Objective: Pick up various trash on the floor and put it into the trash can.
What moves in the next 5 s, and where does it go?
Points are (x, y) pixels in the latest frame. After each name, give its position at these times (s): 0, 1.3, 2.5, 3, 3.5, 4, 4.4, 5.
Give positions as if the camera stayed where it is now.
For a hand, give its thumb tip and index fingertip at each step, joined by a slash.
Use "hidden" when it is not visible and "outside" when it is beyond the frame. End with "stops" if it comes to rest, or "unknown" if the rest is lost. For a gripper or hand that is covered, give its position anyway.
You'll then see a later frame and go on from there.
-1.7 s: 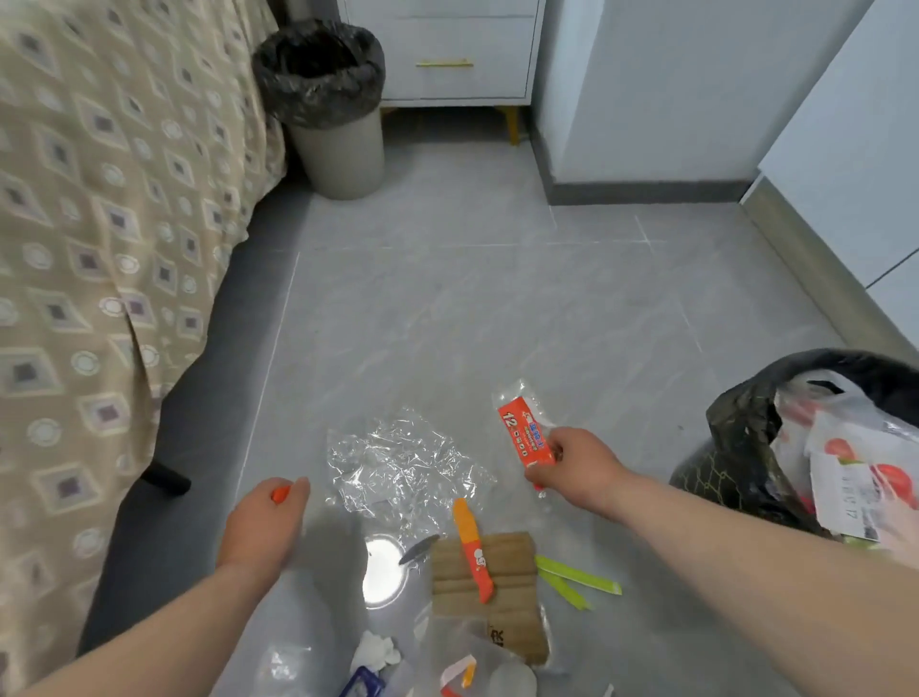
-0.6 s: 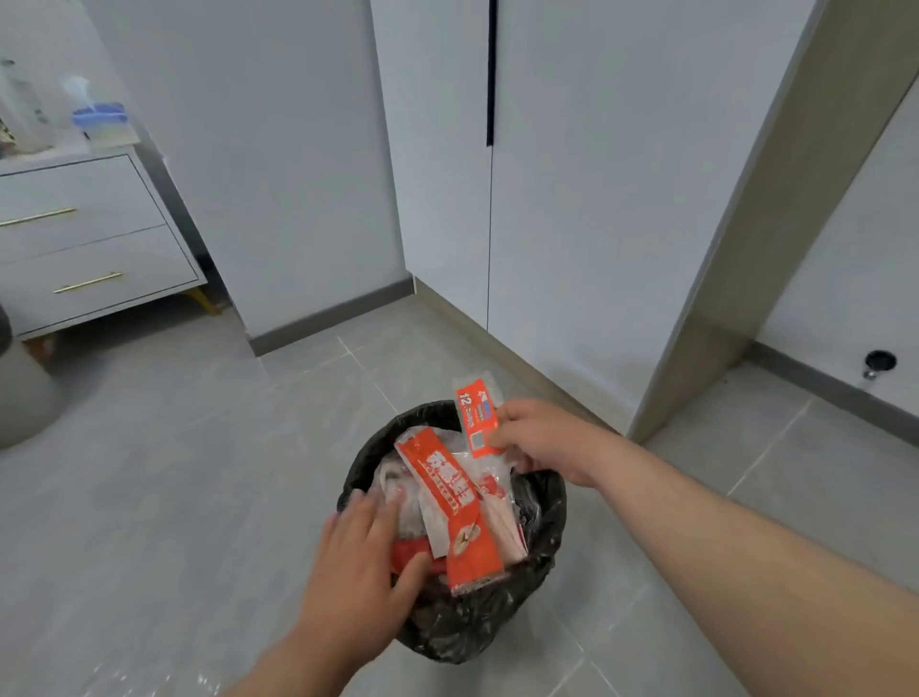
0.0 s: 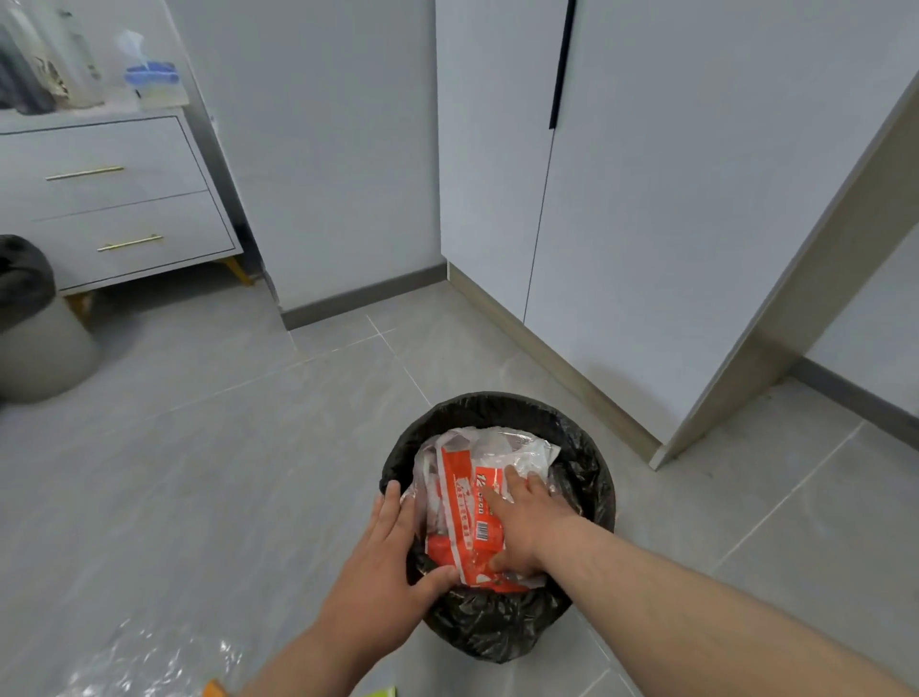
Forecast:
crinkled clear plastic wrapper: hidden outside outside (424, 439) (536, 507) (493, 549) hidden hidden
frosted bag with lime green strip: hidden outside (304, 560) (523, 394) (586, 356) (475, 496) (474, 491) (502, 492)
left hand: (468, 560)/(417, 469) outside outside (436, 446)/(411, 414) (503, 487)/(446, 427) (472, 568)/(396, 467) (471, 566)/(391, 470) (261, 611)/(234, 561)
right hand: (489, 566)/(482, 478) outside (324, 548)/(316, 552) (556, 385)/(544, 375) (632, 349)/(628, 340) (460, 472)/(483, 426) (470, 572)/(475, 490) (344, 465)/(349, 455)

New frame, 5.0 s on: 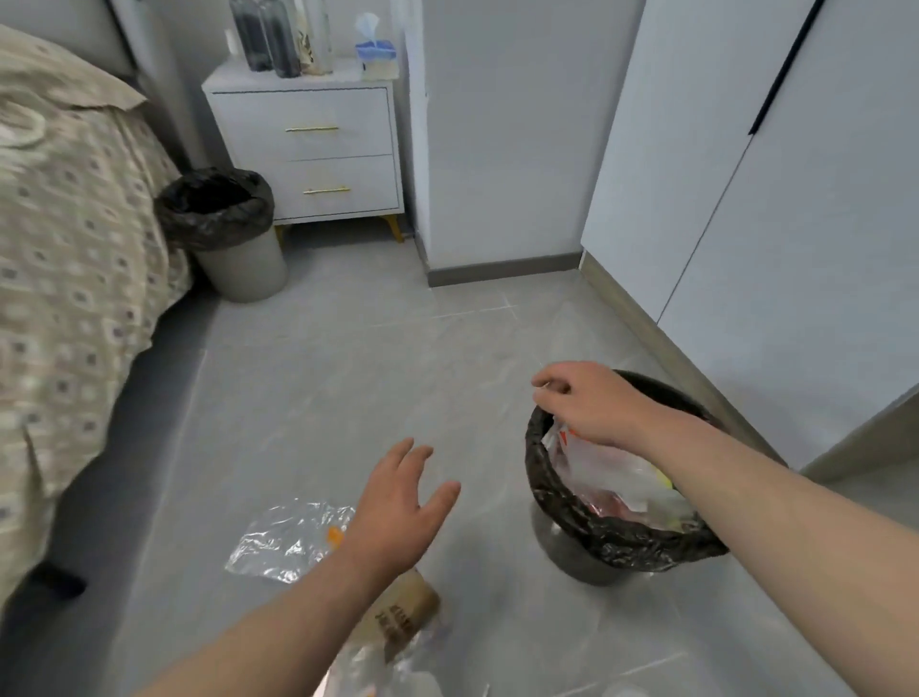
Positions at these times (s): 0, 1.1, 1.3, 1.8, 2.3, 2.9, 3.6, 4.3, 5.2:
brown cardboard piece: (398, 611) (368, 590) (383, 584) (398, 519) (396, 517) (423, 413) (751, 350) (634, 444) (598, 463)
clear plastic bag with round mesh patch: (292, 540) (297, 586) (300, 592) (311, 595) (342, 608) (313, 524) (642, 411) (687, 499) hidden
left hand: (453, 478)/(427, 442) (307, 630)/(291, 554) (297, 612)/(296, 580) (305, 615)/(290, 586) (304, 618)/(304, 605) (290, 547)/(268, 550) (635, 436)/(617, 414) (585, 489)/(543, 419) (430, 540)/(410, 508)
right hand: (533, 389)/(528, 386) (369, 619)/(416, 592) (396, 601)/(408, 592) (407, 534)/(410, 528) (402, 532)/(404, 527) (438, 424)/(440, 418) (756, 378)/(746, 372) (663, 443)/(672, 434) (493, 423)/(499, 404)

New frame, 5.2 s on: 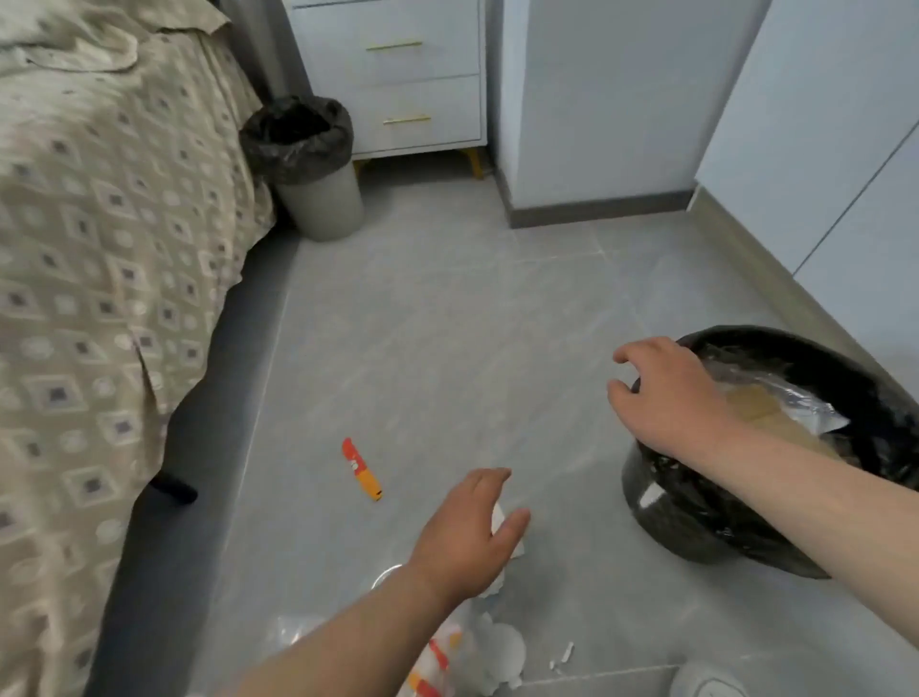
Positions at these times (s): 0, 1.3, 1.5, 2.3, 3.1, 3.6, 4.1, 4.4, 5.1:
orange and red wrapper strip: (362, 470) (400, 474) (533, 404) (731, 462) stops
crumpled white tissue: (503, 546) (492, 450) (635, 329) (768, 413) (723, 401) (723, 401) (723, 401) (723, 401) hidden
small frosted plastic bag: (294, 632) (294, 632) hidden hidden hidden (312, 632) (331, 632) (325, 590) (709, 381)
translucent wrapper with orange strips: (438, 661) (438, 661) (438, 661) (438, 661) (438, 661) (428, 665) (476, 631) (500, 584) (875, 349)
left hand: (533, 501)/(505, 463) (403, 467)/(403, 465) (520, 386)/(527, 392) (734, 507)/(688, 393) (314, 638)/(297, 608) (352, 670)/(301, 671) (303, 662)/(265, 680) (292, 596)/(293, 589) (582, 345)/(580, 332)
right hand: (611, 380)/(615, 358) (500, 458)/(496, 455) (639, 316)/(635, 327) (755, 451)/(740, 448) (477, 544)/(479, 531) (423, 644)/(488, 623) (488, 612)/(497, 601) (491, 554)/(492, 546) (871, 333)/(874, 306)

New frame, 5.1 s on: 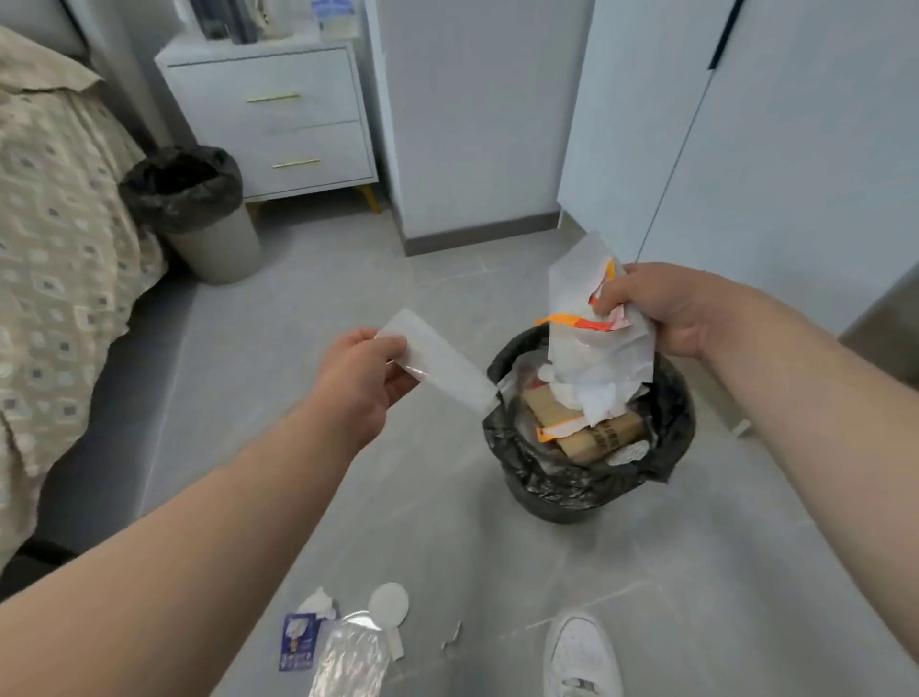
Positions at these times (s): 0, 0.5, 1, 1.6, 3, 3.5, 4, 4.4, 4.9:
small frosted plastic bag: (439, 362) (580, 399) hidden hidden hidden hidden hidden hidden hidden
translucent wrapper with orange strips: (596, 328) (641, 363) (552, 418) (556, 423) hidden (570, 425) stops
light blue printed pouch: hidden hidden hidden hidden outside (285, 609) (431, 388) (583, 383) (554, 377)
clear zip bag with round white patch: (359, 647) (359, 647) (359, 647) (359, 647) (364, 677) (372, 563) (560, 293) (669, 319) (585, 371)
left hand: (404, 350)/(399, 340) (552, 382)/(540, 383) (544, 441)/(516, 379) (525, 421)/(481, 366) outside/(272, 668) (233, 592)/(232, 584) (388, 371)/(380, 363) (571, 366)/(553, 369) (556, 439)/(521, 371)
right hand: (596, 317)/(592, 298) (638, 355)/(630, 339) (557, 416)/(568, 386) (558, 413)/(571, 402) (370, 623)/(370, 597) (377, 523)/(370, 520) (568, 287)/(564, 260) (694, 318)/(696, 291) (615, 377)/(601, 344)

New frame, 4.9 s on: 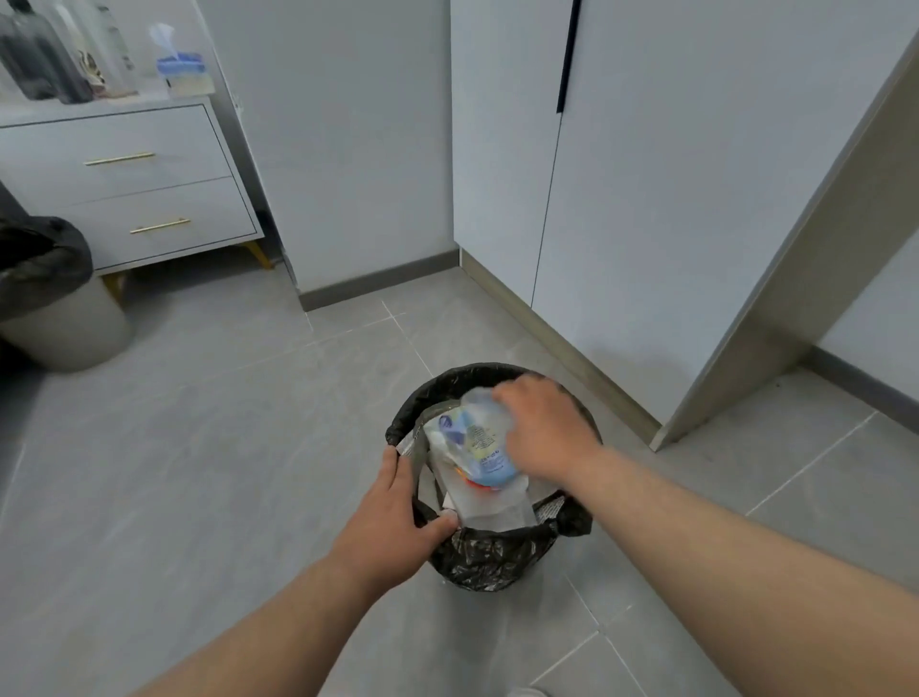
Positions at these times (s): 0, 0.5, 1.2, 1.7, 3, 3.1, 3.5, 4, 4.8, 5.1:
clear zip bag with round white patch: (488, 420) (498, 458) (498, 431) stops
small purple card with tissue scrap: outside outside outside outside outside outside outside outside (456, 482) (469, 482)
white paper sleeve with toothpick: outside outside outside outside outside outside outside outside (500, 308) (522, 348)
small twisted white and green scrap: outside outside outside outside outside outside outside outside (485, 331) (519, 373)
left hand: (458, 512)/(413, 436) (453, 512)/(402, 440) (135, 695)/(104, 667) outside outside outside outside outside (447, 475)/(448, 476) (466, 452)/(465, 433)
right hand: (513, 427)/(495, 392) (457, 495)/(458, 465) (303, 547)/(316, 558) outside outside outside outside outside (498, 334)/(493, 333) (539, 377)/(528, 374)

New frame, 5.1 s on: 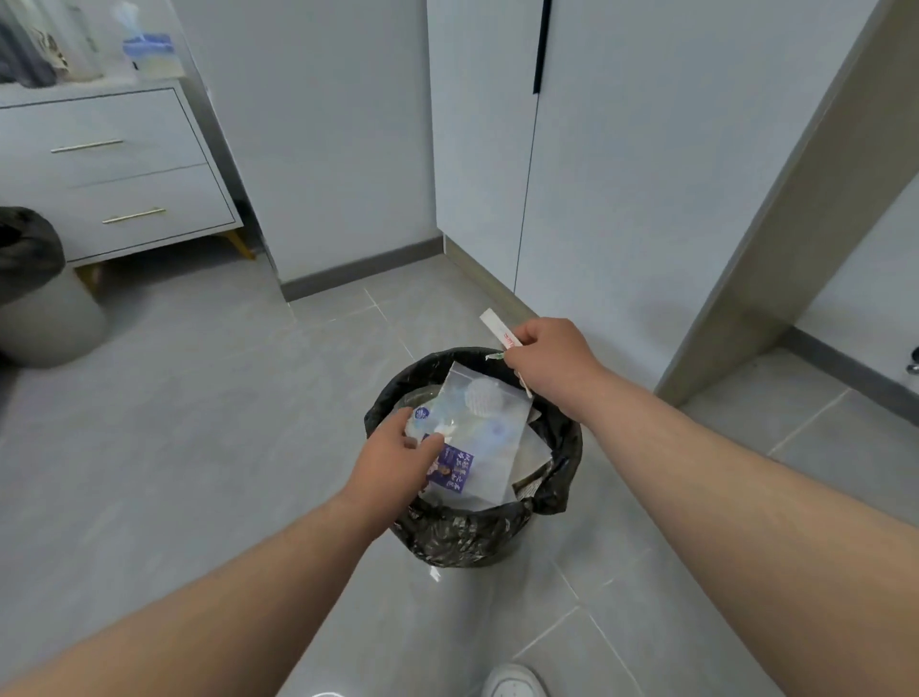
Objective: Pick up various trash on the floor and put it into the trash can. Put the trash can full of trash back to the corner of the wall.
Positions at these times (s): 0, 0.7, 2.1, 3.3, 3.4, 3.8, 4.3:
black lined trash can with gold hexagon pattern: (474, 457) (474, 457) (484, 453) hidden hidden hidden outside
small purple card with tissue scrap: (448, 464) (482, 488) stops
white paper sleeve with toothpick: (501, 332) (469, 435) (506, 439) stops
left hand: (442, 433)/(441, 415) (437, 490)/(400, 430) (364, 439)/(354, 435) unknown
right hand: (513, 358)/(502, 355) (473, 440)/(467, 429) (556, 384)/(549, 381) unknown

